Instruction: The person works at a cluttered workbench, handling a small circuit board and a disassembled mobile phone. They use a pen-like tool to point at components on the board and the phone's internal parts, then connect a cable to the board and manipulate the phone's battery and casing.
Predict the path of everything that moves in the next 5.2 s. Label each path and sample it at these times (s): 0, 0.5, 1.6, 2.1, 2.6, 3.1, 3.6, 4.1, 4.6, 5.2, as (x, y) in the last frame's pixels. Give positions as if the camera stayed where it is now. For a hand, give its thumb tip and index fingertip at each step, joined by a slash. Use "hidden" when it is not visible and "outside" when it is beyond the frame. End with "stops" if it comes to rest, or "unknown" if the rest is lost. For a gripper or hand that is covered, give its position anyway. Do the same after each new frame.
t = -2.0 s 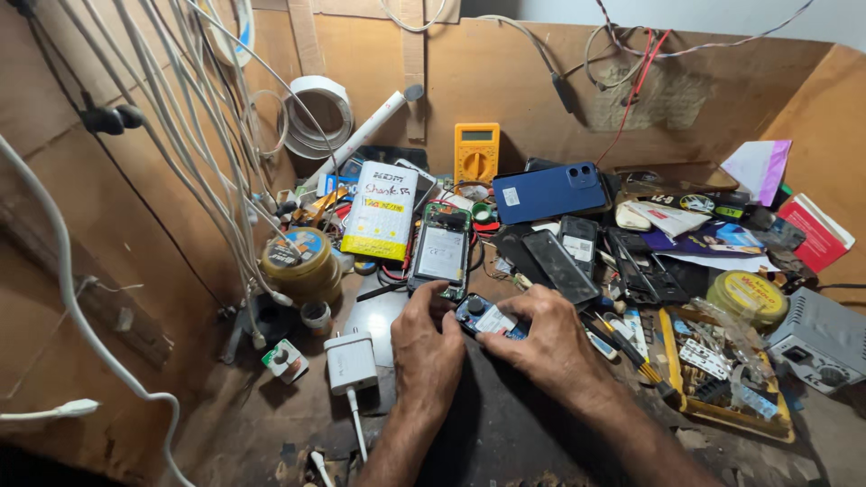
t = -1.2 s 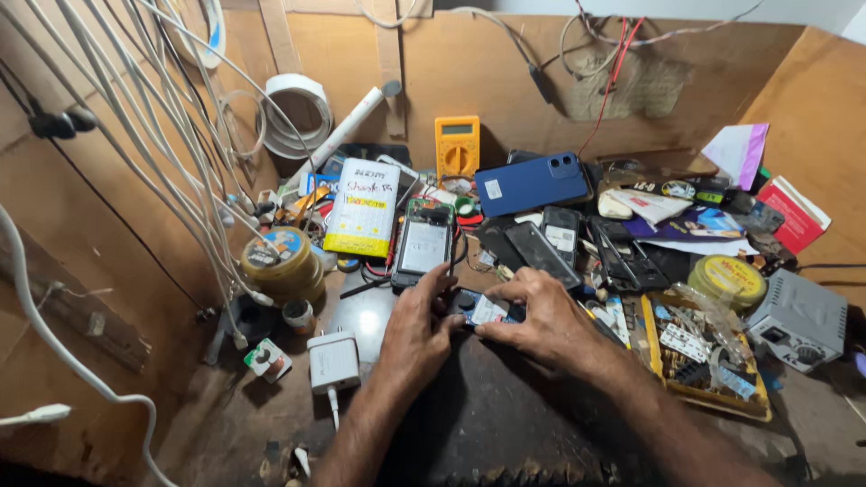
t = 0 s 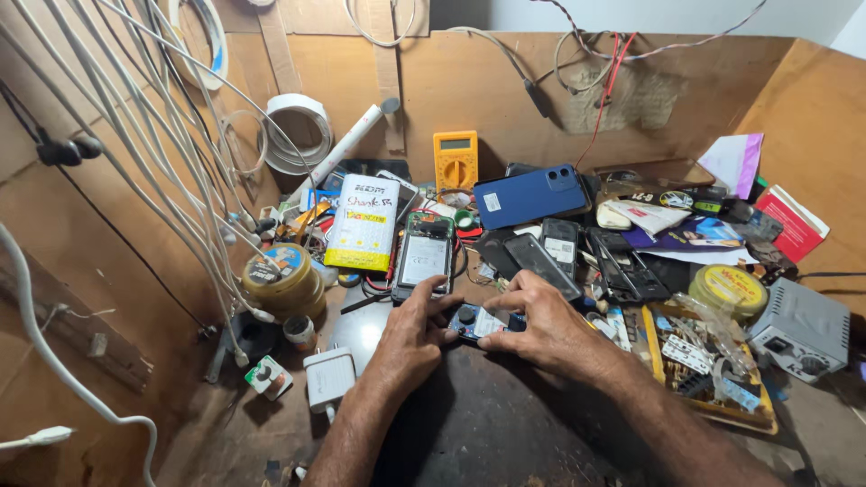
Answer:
small opened phone with blue circuit board: (487, 325) (488, 323) (496, 325) (485, 282) (480, 288) (482, 302) (484, 311) (481, 315) (474, 308) (470, 305)
left hand: (455, 335)/(447, 277) (452, 337)/(445, 282) (473, 342)/(468, 276) (457, 298)/(445, 252) (465, 269)/(464, 269) (474, 279)/(473, 270) (470, 290)/(459, 260) (477, 294)/(460, 265) (480, 293)/(460, 268) (473, 292)/(463, 266)
right hand: (483, 347)/(489, 308) (482, 349)/(487, 308) (500, 294)/(504, 278) (501, 280)/(496, 275) (502, 290)/(498, 279) (499, 302)/(502, 300) (494, 290)/(489, 303) (489, 298)/(491, 312) (504, 318)/(504, 328) (499, 321)/(500, 327)

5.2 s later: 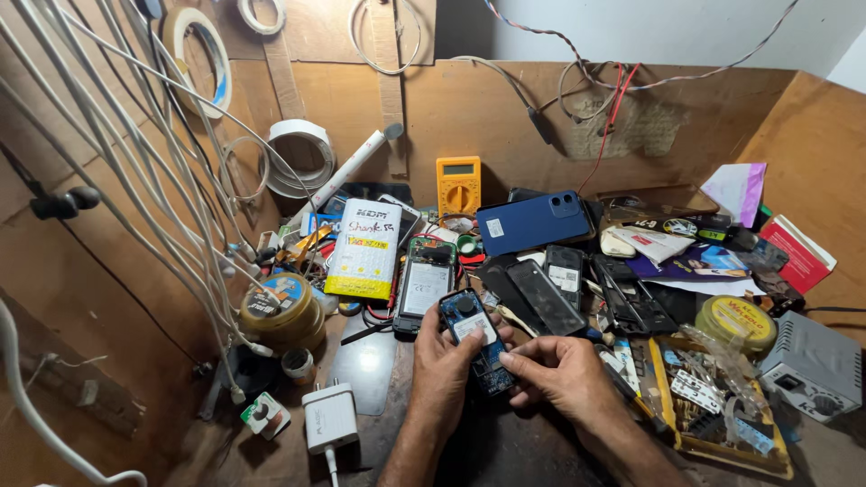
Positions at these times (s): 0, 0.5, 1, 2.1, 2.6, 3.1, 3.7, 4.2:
small opened phone with blue circuit board: (476, 342) (487, 352) (484, 347) (483, 347) (503, 317) (494, 315) (500, 310) (493, 325)
left hand: (479, 330)/(469, 301) (490, 342)/(468, 288) (485, 335)/(465, 291) (481, 331)/(462, 290) (475, 314)/(472, 291) (494, 299)/(491, 266) (481, 301)/(464, 289) (487, 320)/(483, 307)
right hand: (506, 359)/(507, 365) (488, 297)/(487, 305) (504, 318)/(503, 311) (492, 359)/(493, 338) (500, 322)/(495, 317) (494, 321)/(494, 319) (504, 317)/(494, 312) (501, 314)/(503, 323)

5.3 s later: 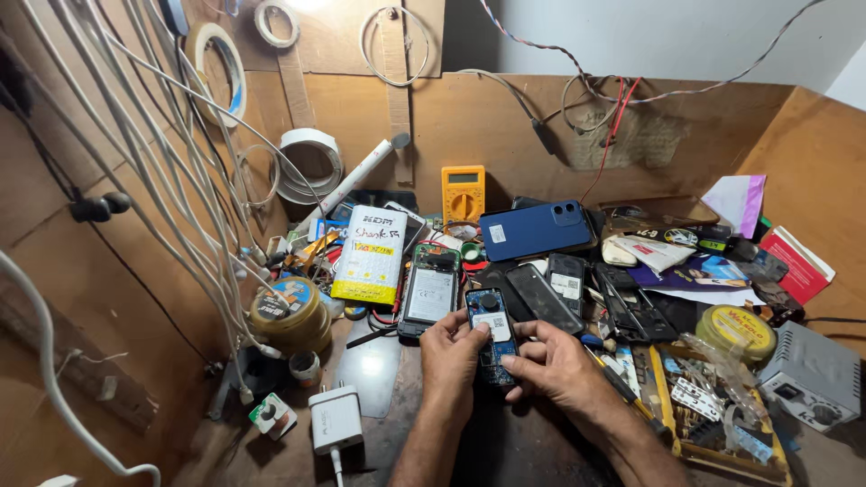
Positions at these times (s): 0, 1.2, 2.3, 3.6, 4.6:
small opened phone with blue circuit board: (494, 337) (479, 351) (483, 360) (481, 360) (486, 365)
left hand: (484, 325)/(478, 310) (475, 340)/(487, 332) (460, 332)/(478, 340) (473, 344)/(460, 318) (483, 352)/(476, 322)
right hand: (503, 359)/(500, 336) (623, 341)/(627, 335) (613, 339)/(616, 332) (496, 341)/(496, 349) (499, 348)/(504, 357)

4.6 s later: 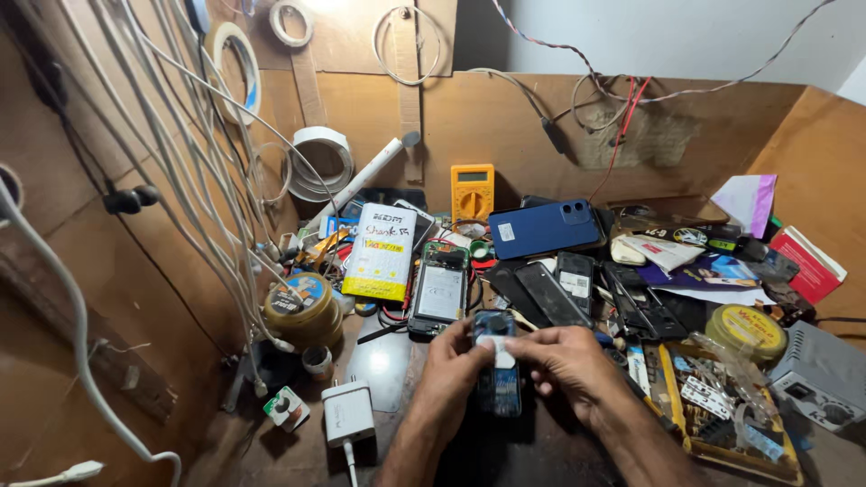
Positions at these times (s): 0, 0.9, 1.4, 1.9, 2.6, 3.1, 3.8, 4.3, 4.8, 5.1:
small opened phone with blue circuit board: (497, 363) (512, 346) (509, 347) (503, 347) stops
small white SIM card: hidden (585, 332) (500, 336) (497, 342) (486, 335) stops
right hand: (510, 346)/(515, 354) (586, 323)/(577, 319) (508, 333)/(506, 322) (506, 348)/(502, 327) (504, 343)/(495, 328) (499, 339)/(491, 326) (498, 341)/(486, 324) (521, 342)/(512, 313) (516, 362)/(496, 337) (511, 365)/(497, 337)

